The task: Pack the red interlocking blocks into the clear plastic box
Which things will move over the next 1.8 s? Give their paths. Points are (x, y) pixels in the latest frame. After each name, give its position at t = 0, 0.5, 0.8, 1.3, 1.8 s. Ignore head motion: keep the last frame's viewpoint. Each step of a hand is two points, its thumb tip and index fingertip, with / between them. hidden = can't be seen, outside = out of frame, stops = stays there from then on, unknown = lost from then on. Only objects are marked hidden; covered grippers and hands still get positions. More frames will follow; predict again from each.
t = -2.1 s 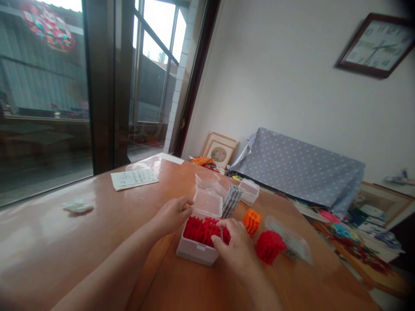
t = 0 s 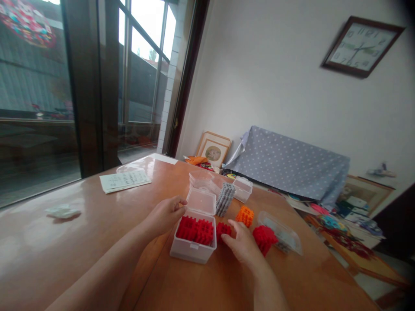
small stack of red interlocking blocks: (224, 230) (225, 230) (229, 224) (191, 225) (196, 232)
right hand: (225, 235)/(227, 221) (224, 236)/(225, 229) (227, 227)/(231, 218) (193, 229)/(195, 220) (206, 221)/(203, 216)

